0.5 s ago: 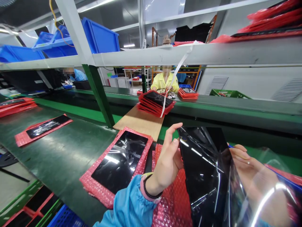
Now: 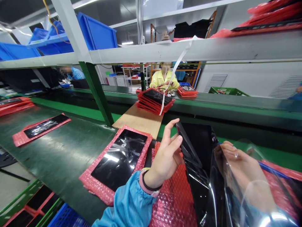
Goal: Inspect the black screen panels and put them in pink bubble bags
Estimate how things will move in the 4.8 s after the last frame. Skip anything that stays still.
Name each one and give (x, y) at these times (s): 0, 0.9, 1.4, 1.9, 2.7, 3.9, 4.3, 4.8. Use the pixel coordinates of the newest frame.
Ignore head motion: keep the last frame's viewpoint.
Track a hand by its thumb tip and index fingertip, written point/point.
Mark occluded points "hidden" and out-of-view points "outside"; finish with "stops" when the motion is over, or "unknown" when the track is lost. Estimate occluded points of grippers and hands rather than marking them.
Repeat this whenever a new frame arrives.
black screen panel: (203, 177) (205, 199) (183, 195) (181, 191) (179, 190) (157, 139) (118, 152) (116, 157)
black screen panel: hidden hidden hidden hidden hidden (168, 190) (167, 183) (167, 182)
pink bubble bag: (172, 195) (172, 195) (172, 195) (194, 218) (194, 214) (162, 159) (125, 159) (120, 163)
blue pen: (269, 168) (240, 171) (209, 177) (247, 203) (252, 196) (199, 210) (198, 207) (172, 181)
left hand: (183, 136)/(178, 120) (176, 135)/(176, 127) (155, 173)/(154, 164) (160, 179)/(153, 175) (164, 168)/(158, 164) (142, 131)/(145, 128) (113, 139)/(116, 131) (113, 146)/(115, 140)
right hand: (229, 149)/(237, 146) (216, 158)/(218, 146) (195, 168)/(196, 161) (233, 179)/(235, 173) (231, 179)/(232, 177) (184, 193)/(179, 192) (183, 189)/(176, 181) (168, 170)/(159, 163)

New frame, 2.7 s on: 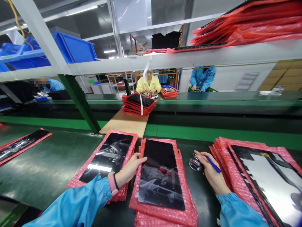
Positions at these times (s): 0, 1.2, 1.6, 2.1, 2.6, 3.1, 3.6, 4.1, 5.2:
black screen panel: (160, 172) (139, 134) (105, 153) (104, 159) stops
black screen panel: hidden (152, 176) (151, 171) (153, 171) (152, 170) (154, 169) (155, 167) (165, 152) (160, 129)
pink bubble bag: (161, 178) (140, 147) (112, 156) (107, 163) (104, 165) (105, 161) stops
blue pen: (212, 164) (177, 184) (176, 182) (156, 168) (159, 166) (180, 163) (178, 165) (210, 159) (197, 155)
left hand: (147, 158)/(143, 157) (125, 130)/(129, 127) (99, 141)/(102, 135) (100, 148)/(102, 143) (117, 158)/(118, 150) (140, 169)/(135, 169) (143, 160)/(141, 151) (147, 134)/(148, 128) (142, 119)/(141, 113)
right hand: (198, 156)/(201, 155) (165, 175)/(162, 175) (164, 172)/(159, 167) (152, 160)/(145, 157) (158, 157)/(153, 157) (169, 156)/(169, 154) (168, 158)/(167, 156) (184, 143)/(177, 142) (184, 147)/(186, 148)

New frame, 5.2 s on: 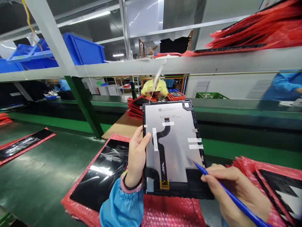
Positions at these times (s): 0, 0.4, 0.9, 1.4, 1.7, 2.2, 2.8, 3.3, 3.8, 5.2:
black screen panel: (174, 148) (174, 149) (179, 124) (193, 145) (202, 147) (186, 146) (171, 138) (170, 154) (180, 171) (195, 177)
blue pen: (231, 197) (233, 204) (265, 186) (246, 176) (257, 192) (257, 194) (236, 194) (280, 214) (269, 209) (289, 208)
left hand: (151, 132)/(150, 123) (153, 133)/(151, 124) (161, 143)/(161, 131) (195, 183)/(209, 182) (168, 143)/(169, 147) (139, 130)/(141, 128) (126, 129)/(128, 128) (127, 130)/(128, 133) (141, 132)/(150, 139) (167, 165)/(151, 137)
right hand: (208, 178)/(212, 180) (202, 173)/(213, 195) (229, 152)/(209, 147) (218, 156)/(209, 156) (223, 168)/(209, 154) (220, 161)/(208, 150) (197, 174)/(193, 144) (221, 174)/(213, 171) (205, 168)/(198, 160) (229, 182)/(242, 195)

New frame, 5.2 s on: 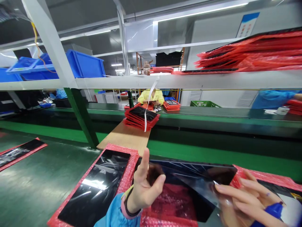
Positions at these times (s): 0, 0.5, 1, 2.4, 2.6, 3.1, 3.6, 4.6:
black screen panel: (186, 188) (195, 186) (190, 183) (188, 202) (183, 207) (164, 224) (163, 226) (93, 194)
pink bubble bag: (168, 219) (168, 219) (168, 219) (168, 219) (168, 219) (168, 219) outside (98, 200)
blue pen: (269, 214) (247, 183) (236, 178) (236, 179) (220, 175) (185, 188) (210, 193) outside
left hand: (161, 176)/(145, 148) (184, 196)/(160, 148) (185, 196)/(174, 156) (162, 152)/(163, 142) (158, 153)/(159, 146) (140, 208)/(139, 194) (148, 206)/(138, 199) (94, 174)/(100, 158)
right hand: (219, 192)/(230, 204) (218, 165)/(230, 168) (210, 161)/(222, 163) (205, 159)/(212, 154) (195, 161)/(201, 155) (173, 178)/(177, 176) (197, 180)/(199, 177) (203, 196)/(201, 190)

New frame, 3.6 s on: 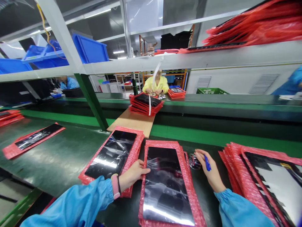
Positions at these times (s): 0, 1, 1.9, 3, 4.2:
black screen panel: (166, 182) (110, 160) (112, 157) stops
black screen panel: hidden (170, 177) (168, 176) (171, 168) (189, 135)
pink bubble bag: (167, 185) (114, 162) (114, 158) stops
blue pen: (207, 163) (217, 187) (202, 193) (235, 191) (228, 155)
left hand: (154, 169)/(146, 166) (109, 146)/(112, 135) (151, 177)/(152, 166) (166, 160)/(163, 148) (178, 148)/(186, 151)
right hand: (197, 153)/(198, 151) (200, 163)/(199, 160) (178, 183)/(188, 193) (202, 170)/(202, 172) (222, 149)/(191, 139)

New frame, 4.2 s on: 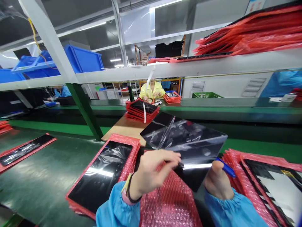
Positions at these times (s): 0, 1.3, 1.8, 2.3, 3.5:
black screen panel: (184, 145) (156, 127) (161, 139) (159, 146) (168, 159)
blue pen: (226, 168) (199, 166) (220, 179) (247, 192) (197, 173)
left hand: (173, 162)/(181, 165) (125, 143)/(129, 142) (124, 131)/(124, 130) (126, 130)/(126, 132) (143, 138)/(151, 138)
right hand: (219, 162)/(187, 149) (178, 156)/(196, 133) (184, 159)/(186, 159) (201, 161)/(194, 165) (175, 178)/(188, 145)

